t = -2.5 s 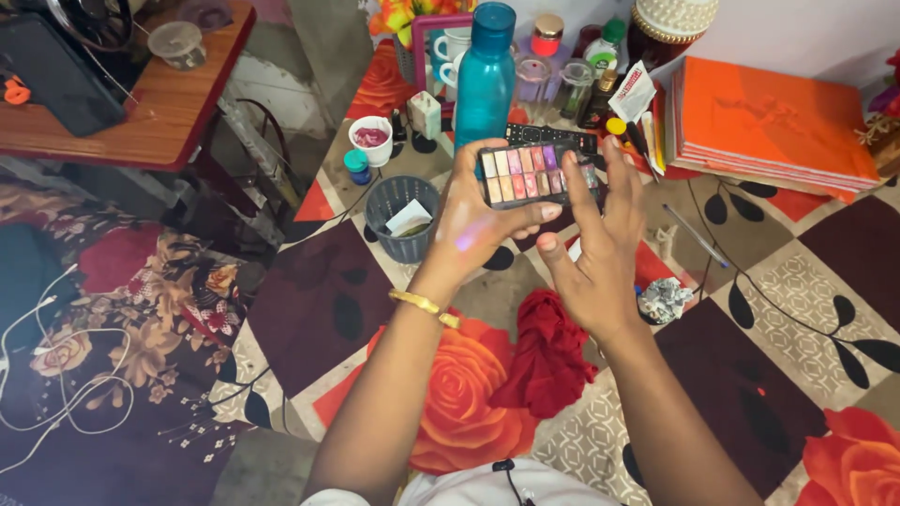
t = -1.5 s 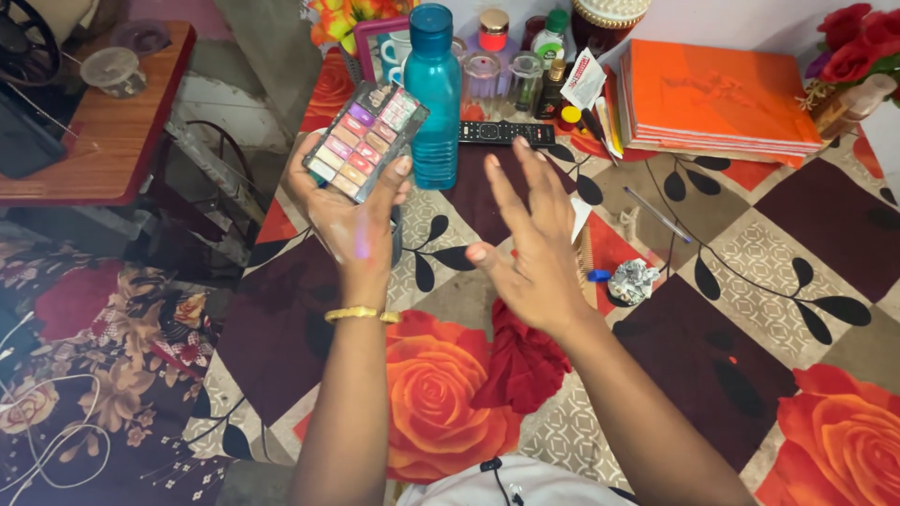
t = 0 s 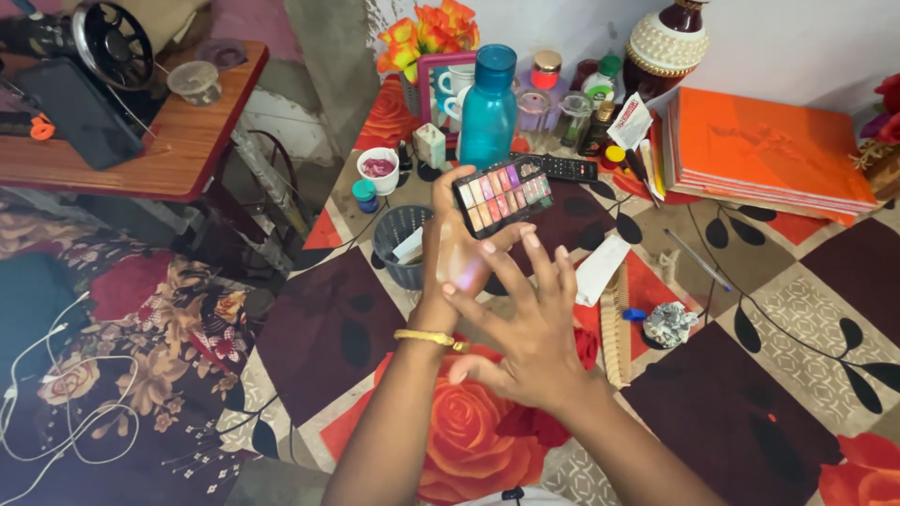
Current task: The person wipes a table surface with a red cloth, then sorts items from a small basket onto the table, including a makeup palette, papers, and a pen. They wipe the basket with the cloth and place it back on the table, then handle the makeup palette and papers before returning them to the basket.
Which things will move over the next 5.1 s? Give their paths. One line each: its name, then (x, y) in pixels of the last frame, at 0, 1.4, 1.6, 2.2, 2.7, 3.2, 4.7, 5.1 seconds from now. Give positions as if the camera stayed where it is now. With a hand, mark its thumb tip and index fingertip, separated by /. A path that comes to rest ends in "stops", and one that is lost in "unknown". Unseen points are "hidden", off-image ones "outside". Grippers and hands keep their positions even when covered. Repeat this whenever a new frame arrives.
eyeshadow makeup palette: (502, 195) (516, 213) (527, 220) (531, 215) (528, 217) (525, 228) (407, 217) (415, 242)
left hand: (528, 227)/(465, 169) (539, 249)/(489, 183) (525, 247)/(501, 189) (551, 252)/(500, 183) (527, 246)/(508, 188) (532, 250)/(505, 193) (395, 235)/(394, 174) (405, 233)/(394, 183)
right hand: (443, 375)/(446, 291) (476, 355)/(469, 268) (471, 335)/(459, 254) (479, 373)/(467, 287) (470, 319)/(455, 246) (475, 324)/(465, 246) (523, 303)/(528, 273) (541, 310)/(552, 284)

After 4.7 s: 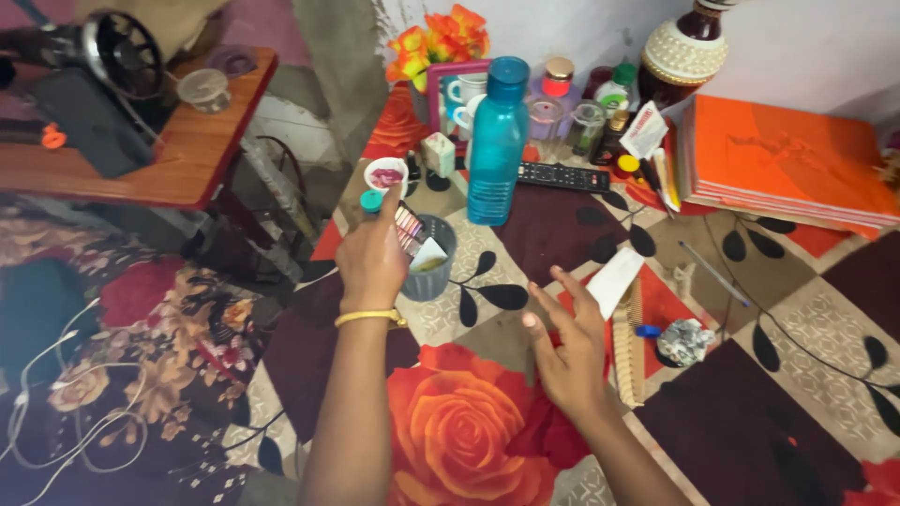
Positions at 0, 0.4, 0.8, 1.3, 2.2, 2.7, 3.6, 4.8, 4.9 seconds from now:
eyeshadow makeup palette: (408, 229) (410, 259) stops
folded white papers: (615, 281) (615, 281) (599, 275) (585, 267) (568, 283) (569, 284) (555, 292) (555, 307) (547, 309)
left hand: (396, 246)/(396, 184) (407, 245)/(395, 194) (558, 275)/(545, 240) (572, 273)/(584, 271) (555, 281)/(534, 248) (535, 276)/(527, 252) (502, 284)/(514, 261) (545, 292)/(552, 271) (545, 297)/(552, 275)
right hand: (527, 318)/(532, 287) (545, 324)/(557, 297) (573, 319)/(585, 292) (558, 316)/(584, 286) (585, 298)/(583, 285) (629, 284)/(601, 277) (633, 293)/(614, 283) (587, 305)/(611, 259) (582, 302)/(579, 268)

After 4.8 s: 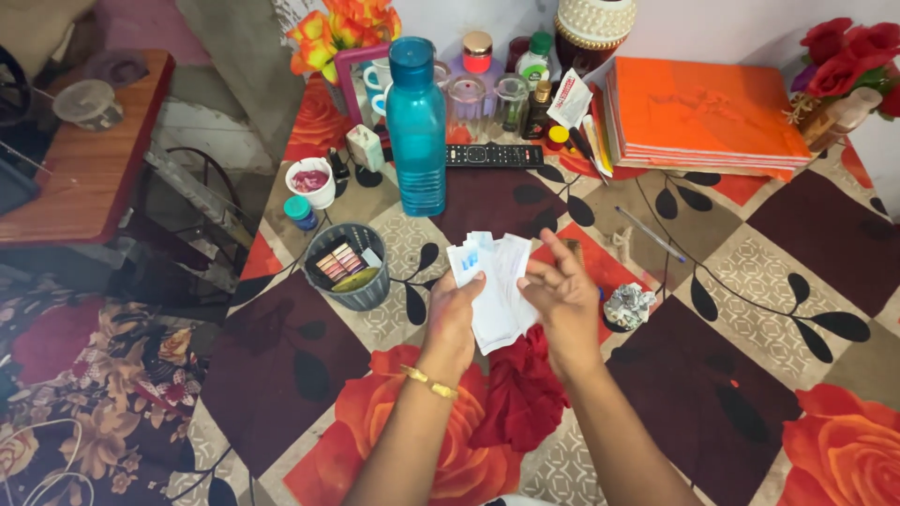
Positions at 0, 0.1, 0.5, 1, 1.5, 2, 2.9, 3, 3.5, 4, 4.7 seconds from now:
folded white papers: (494, 290) (488, 292) (487, 297) (476, 275) (432, 269) (296, 226) (312, 242) (307, 246) (334, 250) (334, 250) (310, 239)
crumpled foil ball: (627, 306) (627, 306) (627, 306) (627, 306) (627, 306) (627, 306) (627, 306) (627, 306) (627, 306) (563, 264) (357, 234)
left hand: (484, 275)/(489, 252) (485, 279)/(490, 257) (468, 261)/(492, 265) (481, 268)/(493, 250) (423, 247)/(437, 222) (291, 228)/(280, 210) (318, 256)/(303, 232) (313, 261)/(287, 234) (494, 231)/(474, 178) (531, 275)/(524, 240) (321, 238)/(311, 226)
right hand: (522, 283)/(542, 233) (517, 281)/(512, 246) (508, 306)/(502, 263) (497, 306)/(491, 270) (442, 284)/(444, 268) (357, 231)/(322, 188) (345, 254)/(328, 228) (334, 254)/(328, 212) (539, 275)/(558, 235) (549, 276)/(560, 241) (366, 242)/(365, 219)

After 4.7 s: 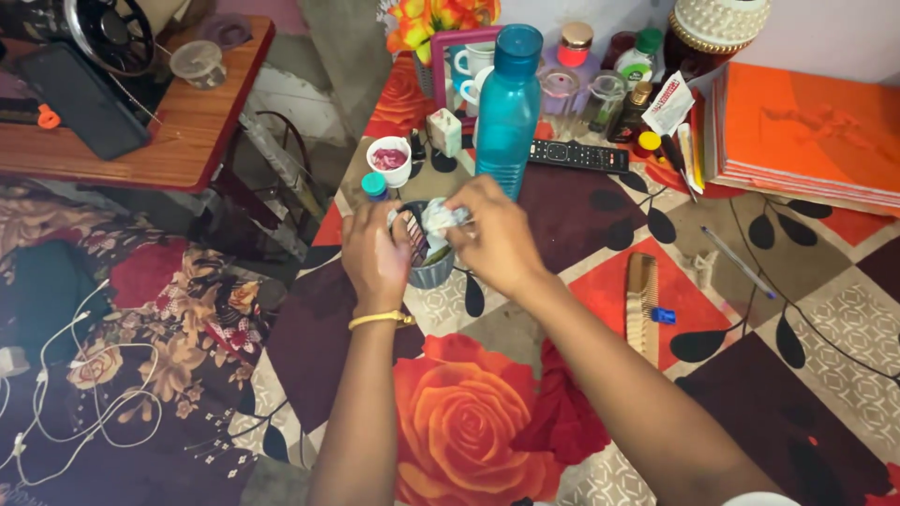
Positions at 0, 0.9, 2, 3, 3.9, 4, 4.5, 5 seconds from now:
eyeshadow makeup palette: (412, 232) (451, 221) stops
folded white papers: (394, 218) (434, 203) stops
crumpled foil ball: (443, 221) (465, 253) stops
small clear plastic clip: (705, 267) (705, 267) (520, 230) (431, 202) (441, 205) (444, 206) (461, 198) (461, 198)
left hand: (401, 217)/(394, 204) (599, 253)/(601, 223) (537, 245)/(511, 202) (446, 234)/(383, 181) (436, 220)/(426, 210) (434, 222)/(426, 207) (416, 221)/(406, 197) (641, 248)/(646, 230)
right hand: (449, 230)/(452, 206) (640, 261)/(649, 244) (539, 245)/(538, 218) (456, 192)/(445, 190) (462, 204)/(458, 196) (460, 202)/(454, 197) (462, 198)/(459, 160) (679, 250)/(701, 227)

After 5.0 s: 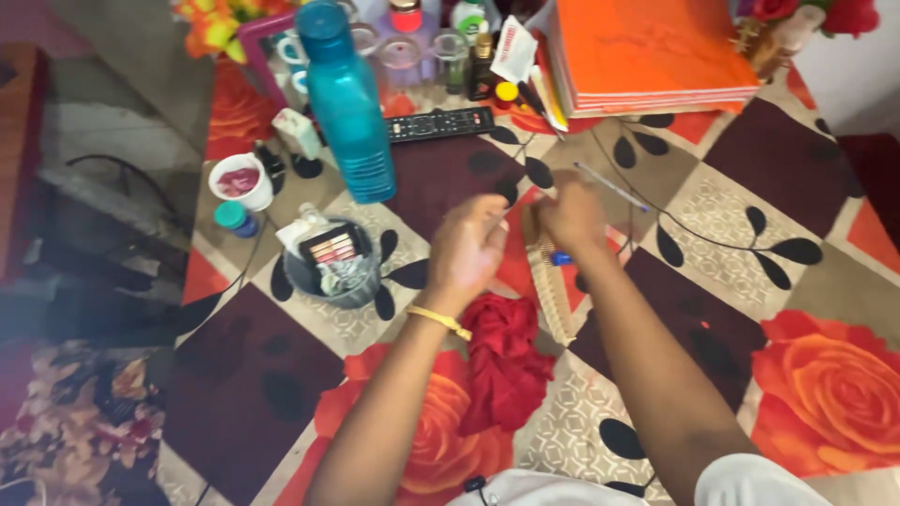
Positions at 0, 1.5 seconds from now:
left hand: (496, 218)/(495, 200) (321, 276)/(262, 259)
right hand: (543, 200)/(556, 172) (380, 306)/(362, 236)

